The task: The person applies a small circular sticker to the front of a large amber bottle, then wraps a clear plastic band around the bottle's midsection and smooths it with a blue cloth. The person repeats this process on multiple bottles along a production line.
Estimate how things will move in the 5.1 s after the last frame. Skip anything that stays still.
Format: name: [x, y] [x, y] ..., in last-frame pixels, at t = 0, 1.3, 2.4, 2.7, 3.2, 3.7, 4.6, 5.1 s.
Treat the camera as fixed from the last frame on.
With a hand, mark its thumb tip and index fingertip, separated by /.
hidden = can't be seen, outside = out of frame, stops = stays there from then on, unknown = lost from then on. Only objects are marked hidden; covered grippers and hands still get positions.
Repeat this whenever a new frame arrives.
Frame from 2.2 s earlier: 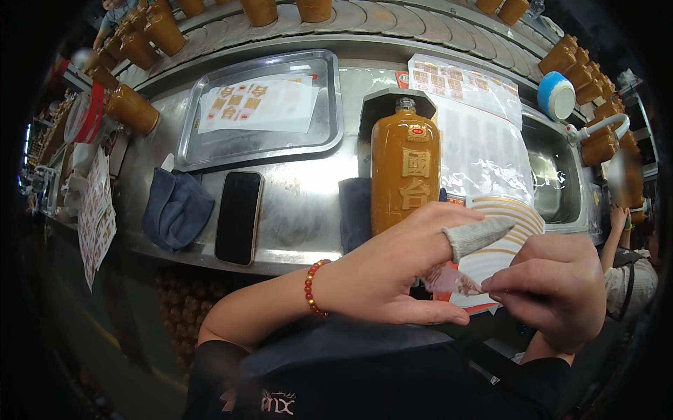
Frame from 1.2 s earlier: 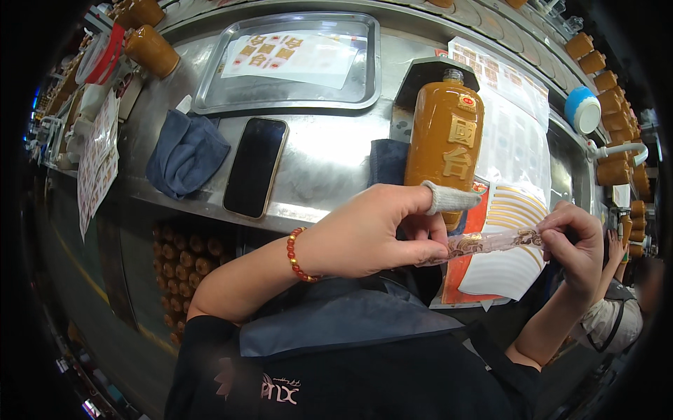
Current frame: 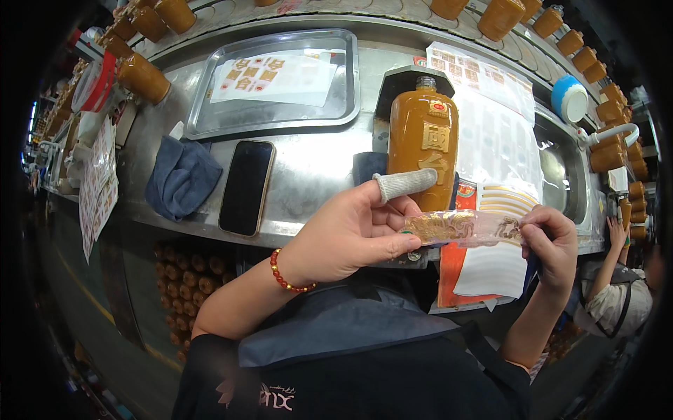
large amber bottle with gold characters: [423, 147] [419, 158] [422, 160] stops
clear decal band with gold pattern: [466, 228] [496, 155] stops
blue plastic scraper: [455, 191] [470, 245] [457, 252] stops
small round green sticker: [405, 230] [423, 202] [432, 207] [432, 210] stops
left hand: [413, 241]/[422, 188] [431, 209]/[389, 127] [418, 212]/[391, 139] unknown
right hand: [524, 229]/[522, 227] [453, 210]/[463, 174] [437, 207]/[458, 168] [434, 210]/[458, 173] stops

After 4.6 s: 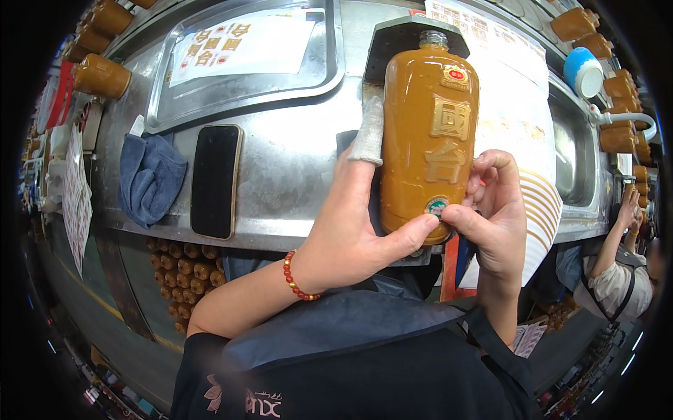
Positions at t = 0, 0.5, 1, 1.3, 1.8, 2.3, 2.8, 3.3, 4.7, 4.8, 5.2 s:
blue plastic scraper: [466, 257] [465, 257] [466, 257] [466, 258] [485, 217] [451, 237] [458, 235] [497, 248] [457, 227] [456, 228] [556, 165]
right hand: [439, 211]/[472, 161] [440, 209]/[473, 161] [443, 209]/[474, 162] [445, 208]/[473, 164] [470, 230]/[491, 191] [463, 258]/[456, 231] [471, 256]/[466, 227] [483, 256]/[496, 233] [471, 244]/[461, 219] [472, 242]/[462, 217] [562, 151]/[554, 139]

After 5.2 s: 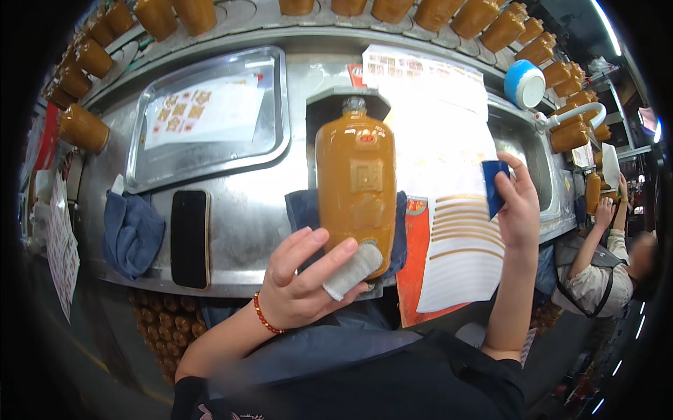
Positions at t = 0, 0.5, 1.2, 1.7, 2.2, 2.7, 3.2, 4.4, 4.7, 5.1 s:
clear decal band with gold pattern: [446, 162] [446, 162] [497, 155] [437, 340] [387, 277] [375, 257] [380, 243] [369, 239] [371, 239] [376, 246]
blue plastic scraper: [494, 186] [492, 176] [523, 186] [500, 233] [446, 309] [442, 292] [442, 275] [431, 262] [434, 263] [443, 277]
left hand: [361, 284]/[359, 259] [354, 282]/[353, 263] [341, 294]/[349, 255] [405, 350]/[420, 290] [344, 281]/[342, 252] [328, 255]/[325, 212] [329, 247]/[319, 195] [326, 242]/[312, 192] [326, 241]/[315, 203] [324, 249]/[313, 204]
right hand: [498, 171]/[490, 162] [477, 154]/[494, 141] [517, 155]/[520, 159] [472, 333]/[488, 322] [432, 280]/[434, 277] [426, 256]/[427, 252] [424, 236]/[424, 236] [412, 226]/[410, 224] [416, 225]/[415, 225] [429, 243]/[430, 241]

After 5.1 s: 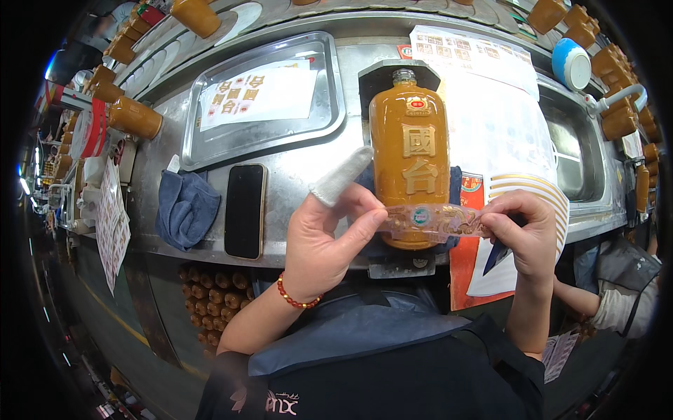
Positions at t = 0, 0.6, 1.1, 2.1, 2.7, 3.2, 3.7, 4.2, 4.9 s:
clear decal band with gold pattern: [431, 219] [430, 216] [423, 212] [415, 213] [419, 214] [412, 213] [409, 213] [406, 212] [421, 215]
blue plastic scraper: [496, 255] [495, 250] [484, 236] [461, 255] [467, 244] [472, 247] [474, 244] [469, 239] [490, 260]
small round green sticker: [421, 215] [421, 215] [421, 215] [422, 215] [425, 216] [422, 216] [420, 216] [418, 215] [404, 212]
left hand: [378, 218]/[368, 172] [378, 213]/[369, 170] [377, 210]/[364, 164] [413, 241]/[372, 153] unknown
right hand: [483, 218]/[484, 216] [483, 212]/[483, 209] [466, 197]/[466, 193] [430, 237]/[449, 154] [442, 209]/[444, 154] [444, 215]/[442, 166] [444, 212]/[443, 181] [435, 203]/[435, 172] [458, 233]/[465, 228]

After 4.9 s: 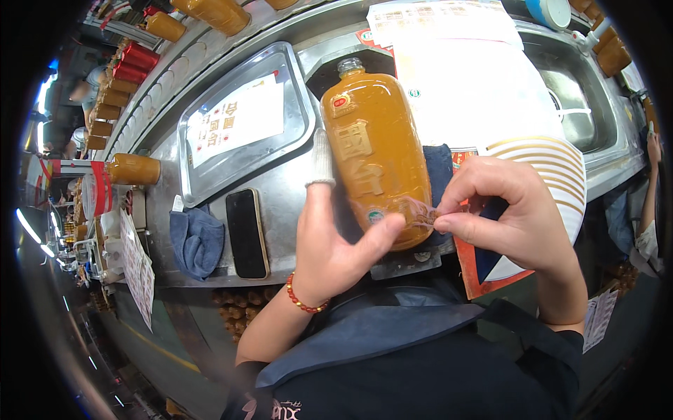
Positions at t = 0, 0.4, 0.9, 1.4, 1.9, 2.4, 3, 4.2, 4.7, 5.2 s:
clear decal band with gold pattern: [403, 212] [410, 215] [405, 205] [395, 214] [392, 214] [392, 210] [389, 207] stops
blue plastic scraper: [488, 250] [492, 247] [482, 232] [476, 228] [464, 244] [457, 249] [454, 248] [466, 174] [454, 239] [461, 231]
small round green sticker: [375, 216] [376, 217] [375, 218] [376, 220] [360, 220] hidden hidden hidden hidden hidden
left hand: [398, 218]/[348, 172] [406, 208]/[351, 153] [408, 208]/[340, 134] [420, 236]/[346, 133] [403, 265]/[345, 144] [399, 215]/[346, 142] stops
right hand: [446, 225]/[452, 218] [453, 218]/[456, 210] [440, 196]/[441, 195] [432, 189]/[434, 190] [422, 204]/[418, 156] [416, 208]/[411, 157] [415, 208]/[407, 156] [478, 152]/[456, 135] [416, 197]/[433, 205] [431, 179]/[433, 196]

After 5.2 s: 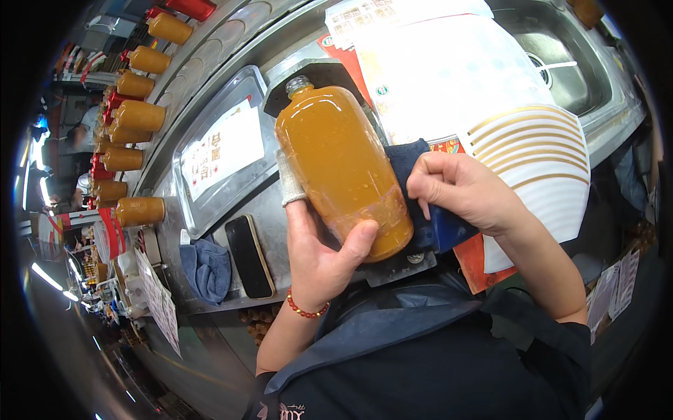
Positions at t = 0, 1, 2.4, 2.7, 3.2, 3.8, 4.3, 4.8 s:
large amber bottle with gold characters: [343, 168] [350, 167] [362, 159] [356, 164] [359, 162] stops
clear decal band with gold pattern: [369, 213] [376, 222] [385, 213] [379, 215] [382, 215] [392, 207] stops
blue plastic scraper: [449, 228] [443, 140] [463, 210] [459, 239] [452, 261] [459, 255] [453, 261] [446, 265]
small round green sticker: hidden [351, 233] [396, 215] [389, 216] [393, 216] [404, 208] hidden hidden
left hand: [373, 222]/[312, 158] [399, 259]/[312, 161] [400, 257]/[353, 193] [382, 248]/[345, 186] [367, 240]/[353, 199] [405, 262]/[342, 189] [404, 256]/[354, 215] [412, 259]/[353, 217]
right hand: [407, 179]/[415, 196] [422, 172]/[414, 147] [459, 223]/[455, 188] [441, 197]/[443, 215] [417, 229]/[444, 218] [424, 221]/[446, 209] [418, 229]/[428, 180] [397, 239]/[408, 157]

